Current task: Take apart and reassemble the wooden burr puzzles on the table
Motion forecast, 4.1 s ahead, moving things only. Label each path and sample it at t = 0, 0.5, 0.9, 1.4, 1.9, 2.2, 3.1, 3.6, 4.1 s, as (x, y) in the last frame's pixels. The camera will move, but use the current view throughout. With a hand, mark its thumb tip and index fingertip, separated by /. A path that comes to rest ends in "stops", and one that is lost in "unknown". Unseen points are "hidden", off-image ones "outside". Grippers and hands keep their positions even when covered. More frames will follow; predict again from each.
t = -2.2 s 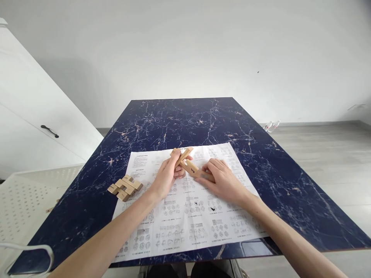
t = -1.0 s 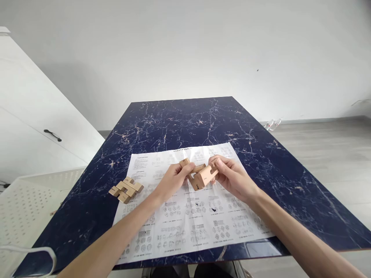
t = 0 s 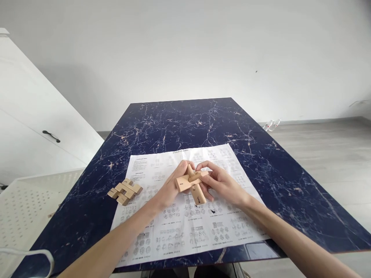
flat slotted wooden piece marked 1: (196, 189) (201, 185) (200, 184) (205, 166) (234, 144) (235, 146) stops
flat slotted wooden piece marked 2: (195, 175) (201, 170) (201, 172) (206, 162) (237, 142) (237, 146) stops
flat slotted wooden piece marked 3: (187, 181) (192, 179) (190, 181) (211, 169) (233, 145) (233, 146) (238, 149) stops
thick notched wooden block marked 1: (118, 196) (118, 196) (118, 196) (118, 196) (118, 196) (118, 196) (120, 201) (127, 199) (180, 190)
thick notched wooden block marked 2: (133, 186) (133, 186) (133, 186) (133, 186) (133, 186) (133, 186) (133, 188) (139, 185) (193, 186)
thick notched wooden block marked 3: (126, 191) (126, 191) (126, 191) (126, 191) (126, 191) (126, 191) (126, 193) (133, 191) (187, 188)
left hand: (189, 161)/(194, 173) (194, 162)/(189, 177) (189, 160)/(187, 175) (184, 155)/(191, 162) (190, 160)/(193, 171) (185, 183)/(185, 189) (137, 194)/(122, 180) (144, 193)/(133, 175) (196, 200)/(191, 172)
right hand: (198, 173)/(197, 175) (200, 172)/(201, 177) (201, 175)/(202, 179) (215, 158)/(213, 162) (239, 142)/(240, 149) (245, 148)/(243, 151) (235, 212)/(232, 216) stops

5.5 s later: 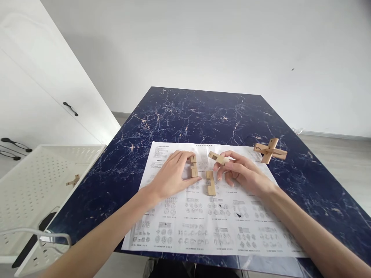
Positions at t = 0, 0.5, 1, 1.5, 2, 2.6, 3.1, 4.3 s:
thick notched wooden block marked 1: (194, 166) (194, 163) (199, 160) (197, 150) (199, 147) (207, 158) (206, 161) (210, 168)
thick notched wooden block marked 3: (217, 158) (221, 158) (221, 156) (222, 156) (222, 155) (230, 153) (218, 160) (212, 166)
left hand: (201, 179)/(197, 159) (202, 174)/(195, 159) (207, 173)/(200, 155) (205, 164)/(197, 142) (199, 150)/(204, 145) (209, 161)/(202, 162) (211, 158)/(208, 152) (216, 181)/(207, 147)
right hand: (223, 161)/(219, 162) (226, 164)/(223, 161) (226, 155)/(216, 152) (225, 159)/(216, 158) (226, 158)/(217, 156) (238, 154)/(227, 159) (227, 158)/(217, 159) (217, 168)/(213, 165)

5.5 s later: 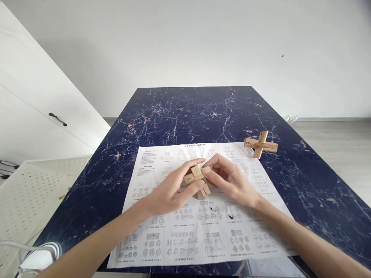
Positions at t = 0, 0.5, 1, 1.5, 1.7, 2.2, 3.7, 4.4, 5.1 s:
thick notched wooden block marked 1: (200, 181) (199, 176) (190, 164) (186, 160) (188, 162) (194, 170) (199, 180) (259, 174) (293, 181)
thick notched wooden block marked 2: (201, 195) (201, 195) (201, 195) (203, 178) (209, 166) (205, 172) (202, 182) (260, 173) (294, 180)
thick notched wooden block marked 3: (197, 175) (197, 170) (187, 158) (184, 155) (186, 156) (193, 164) (195, 180) (260, 175) (292, 181)
left hand: (206, 185)/(207, 162) (212, 196)/(202, 168) (202, 175)/(192, 154) (199, 171)/(186, 148) (200, 175)/(189, 149) (204, 184)/(199, 156) (205, 199)/(206, 163) (197, 173)/(192, 155) (137, 205)/(129, 180)
right hand: (204, 170)/(206, 174) (205, 169)/(208, 172) (204, 168)/(204, 161) (199, 193)/(196, 170) (210, 173)/(203, 158) (207, 170)/(195, 165) (205, 172)/(211, 189) (260, 180)/(262, 176) (258, 245)/(245, 237)

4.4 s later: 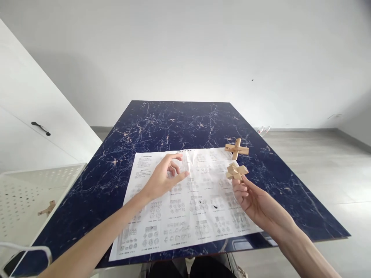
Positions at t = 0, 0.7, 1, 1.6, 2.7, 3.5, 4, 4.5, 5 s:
thick notched wooden block marked 1: (237, 172) (260, 176) stops
thick notched wooden block marked 2: (237, 171) (261, 175) stops
thick notched wooden block marked 3: (238, 173) (261, 176) stops
left hand: (188, 172)/(184, 159) (137, 205)/(127, 184) (136, 204)/(128, 182) (133, 204)/(128, 183) (133, 206)/(129, 187) stops
right hand: (237, 176)/(238, 173) (232, 216)/(226, 218) (237, 221)/(228, 219) (239, 223)/(228, 217) (236, 220)/(226, 217) (230, 211)/(224, 219) stops

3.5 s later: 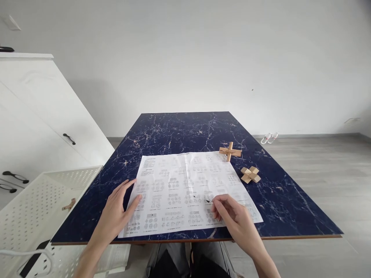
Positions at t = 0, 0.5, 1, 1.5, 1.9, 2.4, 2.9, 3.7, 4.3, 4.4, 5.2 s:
flat slotted wooden piece marked 1: (230, 152) (230, 152) (230, 152) (230, 152) (230, 152) (230, 152) (228, 152) (202, 170) (192, 188) (191, 188) (176, 168)
flat slotted wooden piece marked 2: (230, 151) (230, 151) (230, 151) (230, 151) (230, 151) (230, 151) (228, 154) (201, 171) (192, 190) (190, 189) (176, 168)
flat slotted wooden piece marked 3: (230, 152) (230, 152) (230, 152) (230, 152) (230, 152) (230, 152) (226, 151) (195, 171) (185, 190) (184, 191) (174, 172)
left hand: (139, 195)/(135, 181) (138, 195)/(134, 181) (139, 195)/(134, 182) (138, 195)/(134, 183) (138, 196)/(135, 183) (138, 198)/(135, 184) (138, 199)/(136, 185) (177, 200)/(171, 166) (196, 209)/(197, 171) (194, 207)/(197, 171) (178, 184)/(184, 162)
right hand: (215, 201)/(212, 209) (215, 201)/(212, 209) (214, 201)/(212, 210) (215, 200)/(211, 209) (214, 200)/(212, 209) (214, 191)/(213, 195) (231, 154)/(228, 152) (212, 172)/(208, 172) (203, 189)/(198, 188) (202, 190)/(196, 188) (191, 171)/(180, 169)

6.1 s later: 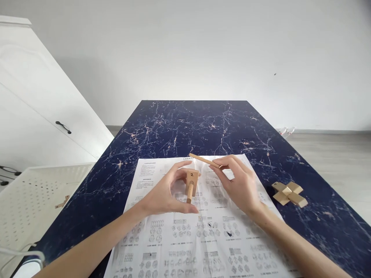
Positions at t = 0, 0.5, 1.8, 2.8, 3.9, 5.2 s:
flat slotted wooden piece marked 1: (205, 161) (199, 169) stops
flat slotted wooden piece marked 2: (192, 182) (183, 171) (195, 166) (193, 175) (193, 171) (190, 175)
flat slotted wooden piece marked 3: (190, 192) (179, 177) (189, 181) (188, 192) (187, 191) (177, 176)
left hand: (199, 215)/(195, 162) (189, 189)/(192, 164) (191, 183)/(188, 165) (197, 182)/(196, 187) (198, 178)/(192, 190) (179, 172)/(178, 162)
right hand: (215, 167)/(213, 169) (201, 179)/(202, 177) (205, 176)/(205, 182) (203, 180)/(196, 176) (203, 179)/(198, 176) (205, 174)/(209, 185)

